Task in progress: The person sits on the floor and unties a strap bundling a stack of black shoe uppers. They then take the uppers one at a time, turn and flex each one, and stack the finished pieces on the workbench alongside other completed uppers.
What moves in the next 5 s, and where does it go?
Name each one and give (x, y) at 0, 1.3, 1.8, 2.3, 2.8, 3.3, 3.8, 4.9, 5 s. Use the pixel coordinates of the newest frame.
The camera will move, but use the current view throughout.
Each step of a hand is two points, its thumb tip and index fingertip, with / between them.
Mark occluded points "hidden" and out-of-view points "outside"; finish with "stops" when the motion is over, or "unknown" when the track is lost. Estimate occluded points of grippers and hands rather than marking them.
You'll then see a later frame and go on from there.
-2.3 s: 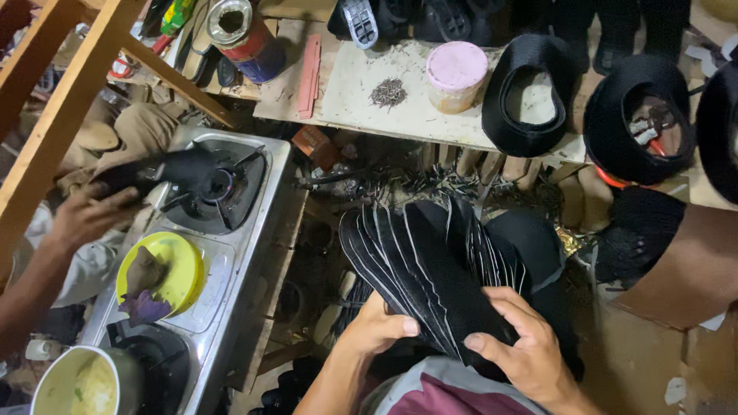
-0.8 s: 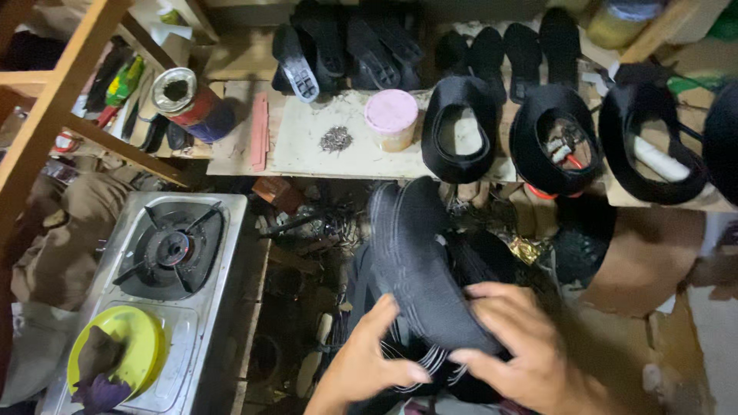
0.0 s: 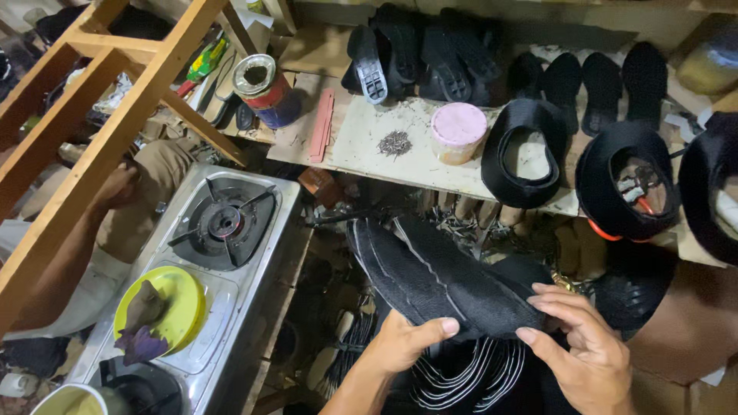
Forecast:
black shoe upper: (473, 282) (635, 189) (623, 180) (623, 180) hidden hidden hidden hidden hidden
black shoe upper: hidden (403, 296) (416, 295) (439, 267) (648, 187) (624, 179) (628, 173) stops
black shoe upper: hidden hidden hidden hidden (380, 287) (379, 294) (440, 275) (531, 216) (536, 216)
left hand: (454, 323)/(458, 288) (416, 328)/(406, 275) (431, 320)/(413, 267) (452, 318)/(452, 291) (407, 305)/(395, 258) (414, 324)/(393, 269) (463, 328)/(457, 247) (392, 299)/(381, 256) (391, 305)/(382, 260)
right hand: (522, 335)/(532, 305) (638, 247)/(645, 229) (622, 239)/(639, 210) (489, 306)/(491, 272) (665, 269)/(685, 246) (616, 231)/(635, 198) (485, 319)/(487, 277) (642, 232)/(614, 234) (648, 235)/(622, 238)

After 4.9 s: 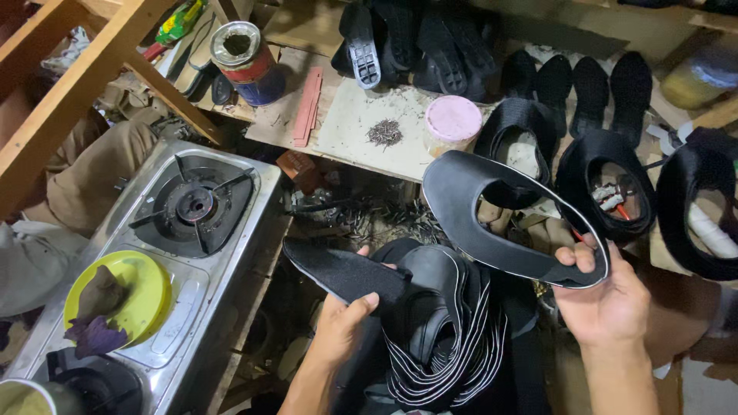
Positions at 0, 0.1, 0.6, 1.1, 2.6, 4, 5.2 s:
black shoe upper: (513, 219) (518, 220) (537, 165) (522, 157) stops
black shoe upper: (346, 274) (345, 276) (353, 289) (383, 278) (577, 223) (613, 193) (613, 193)
black shoe upper: hidden hidden hidden hidden (381, 261) (511, 284) outside
left hand: (372, 297)/(361, 251) (370, 303)/(362, 255) (379, 324)/(359, 262) (407, 318)/(405, 259) (384, 317)/(397, 296) (453, 332)/(464, 312) (381, 333)/(391, 302)
right hand: (615, 242)/(590, 242) (620, 245)/(597, 247) (547, 212)/(554, 199) (456, 277)/(458, 243) (634, 267)/(630, 260) (477, 325)/(483, 297) outside

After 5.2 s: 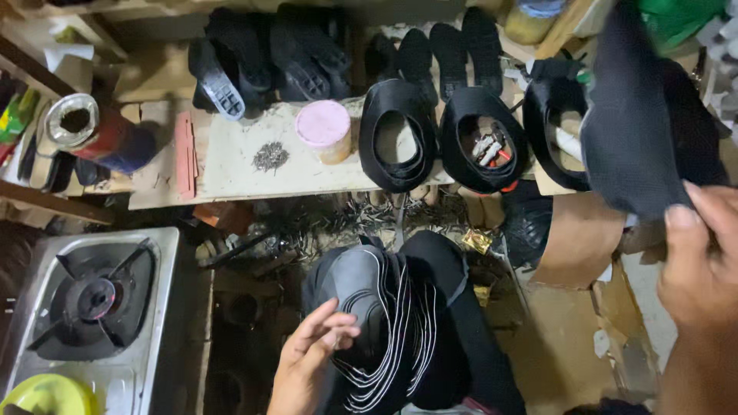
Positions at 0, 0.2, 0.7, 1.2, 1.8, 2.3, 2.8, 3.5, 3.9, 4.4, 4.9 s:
stack of black shoe uppers: (375, 323) (375, 323) (375, 323) (374, 311) (390, 313) stops
black shoe upper: (632, 127) (583, 139) (577, 130) (511, 141) (511, 141) (511, 141) (511, 141) (511, 141) (511, 141) hidden hidden
black shoe upper: hidden hidden hidden hidden (309, 316) (365, 223) (364, 215) (489, 169) (504, 155) (586, 141) (537, 133)
black shoe upper: hidden hidden hidden hidden hidden (274, 331) (272, 346) (288, 340) (289, 340) (302, 333) (316, 314)
small bunch of black shoe uppers: hidden hidden hidden hidden (318, 313) (274, 337) (275, 351) (288, 344) (288, 345) (298, 338) (311, 326)
left hand: (333, 337)/(336, 303) (332, 344)/(335, 311) (336, 342)/(338, 313) (393, 400)/(380, 348) (349, 355)/(356, 285) (297, 352)/(296, 300) (295, 360)/(295, 319) (306, 356)/(305, 315) (303, 357)/(304, 314) (324, 358)/(312, 309) (342, 346)/(324, 295)
right hand: (672, 219)/(675, 201) (603, 189)/(602, 180) (563, 181)/(569, 166) (532, 212)/(547, 193) (389, 361)/(390, 315) (500, 249)/(476, 246) (519, 212)/(490, 231) (562, 189)/(553, 172) (619, 206)/(602, 172) (581, 196)/(593, 183) (531, 193)/(547, 174)

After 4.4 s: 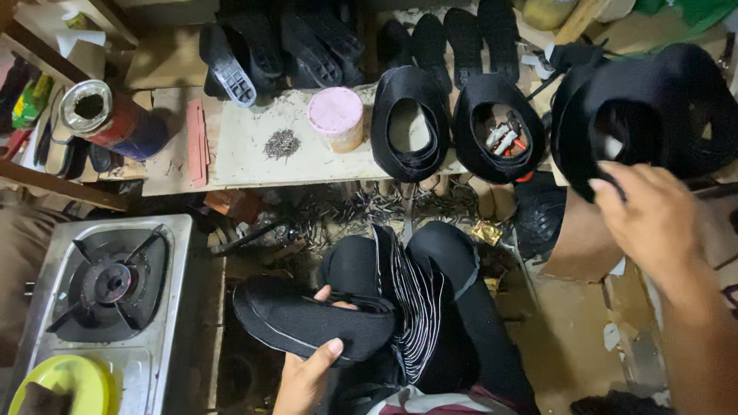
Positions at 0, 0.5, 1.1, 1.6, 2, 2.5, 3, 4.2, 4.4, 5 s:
black shoe upper: (611, 127) (573, 116) stops
black shoe upper: (314, 319) (327, 300) (401, 222) (431, 209) (512, 154) (602, 126) (490, 111) (484, 118) stops
black shoe upper: hidden hidden (345, 286) (327, 297) (329, 301) (326, 302) (335, 304) (479, 139) (505, 123) (405, 114)
small bunch of black shoe uppers: (309, 324) (322, 312) (338, 295) (321, 305) (325, 308) (323, 309) (330, 310) (316, 302) (320, 299) (330, 304)
left hand: (335, 344)/(323, 296) (353, 332)/(335, 282) (363, 323)/(352, 267) (354, 332)/(334, 277) (356, 332)/(337, 281) (352, 331)/(334, 284) (359, 336)/(341, 280) (345, 322)/(327, 272) (351, 320)/(331, 270) (358, 339)/(343, 278)
right hand: (599, 186)/(611, 173) (546, 183)/(563, 163) (479, 244)/(478, 233) (522, 217)/(494, 222) (531, 208)/(528, 193) (615, 203)/(623, 187) (483, 158)/(491, 138) (522, 196)/(503, 183) (543, 176)/(522, 169) (411, 177)/(414, 154)

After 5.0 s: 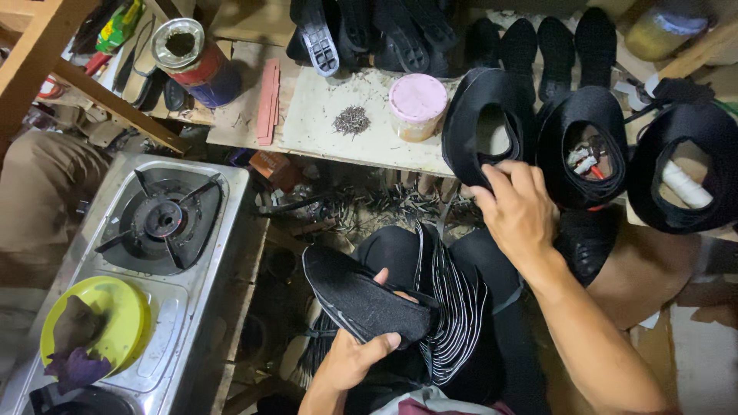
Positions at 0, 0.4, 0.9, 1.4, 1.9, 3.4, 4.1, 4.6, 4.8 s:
stack of black shoe uppers: (452, 305) (452, 305) (452, 305) (452, 305) (452, 305) (427, 300) (417, 296) (443, 326) (443, 326)
black shoe upper: hidden hidden hidden hidden hidden hidden hidden (344, 278) (375, 272)
small bunch of black shoe uppers: (369, 300) (366, 300) (369, 299) (368, 298) (373, 299) (390, 277) (375, 270) (348, 286) (373, 281)
left hand: (393, 341)/(385, 276) (387, 342)/(376, 279) (387, 340)/(375, 279) (387, 337)/(375, 280) (397, 344)/(389, 287) (434, 358)/(421, 319) (413, 345)/(395, 334) (370, 310)/(368, 265) (392, 321)/(389, 257)
right hand: (477, 191)/(488, 169) (479, 204)/(485, 187) (476, 208)/(481, 194) (473, 207)/(478, 195) (476, 211)/(480, 197) (473, 205)/(480, 186) (346, 160)/(330, 146) (397, 321)/(395, 273) (429, 317)/(429, 275)

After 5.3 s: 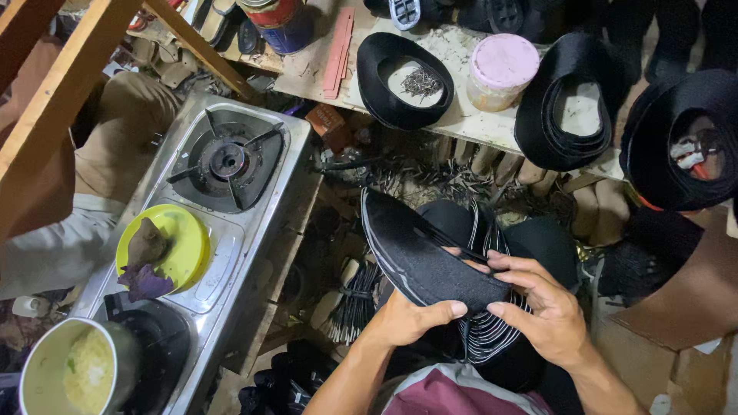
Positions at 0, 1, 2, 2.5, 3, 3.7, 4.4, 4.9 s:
black shoe upper: (436, 256) outside (682, 154) stops
black shoe upper: hidden (418, 270) (437, 258) (449, 257) (514, 238) outside outside outside
small bunch of black shoe uppers: (424, 265) (412, 274) (428, 265) (436, 266) (400, 258) (388, 268) stops
left hand: (458, 313)/(458, 262) (443, 314)/(438, 259) (462, 304)/(463, 267) (469, 312)/(479, 289) (435, 299)/(427, 249) (417, 311)/(413, 266) (408, 305)/(401, 262) (411, 307)/(409, 264)
right hand: (494, 310)/(495, 280) outside (592, 237)/(612, 208) (505, 304)/(506, 279) (622, 261)/(602, 259) outside outside outside

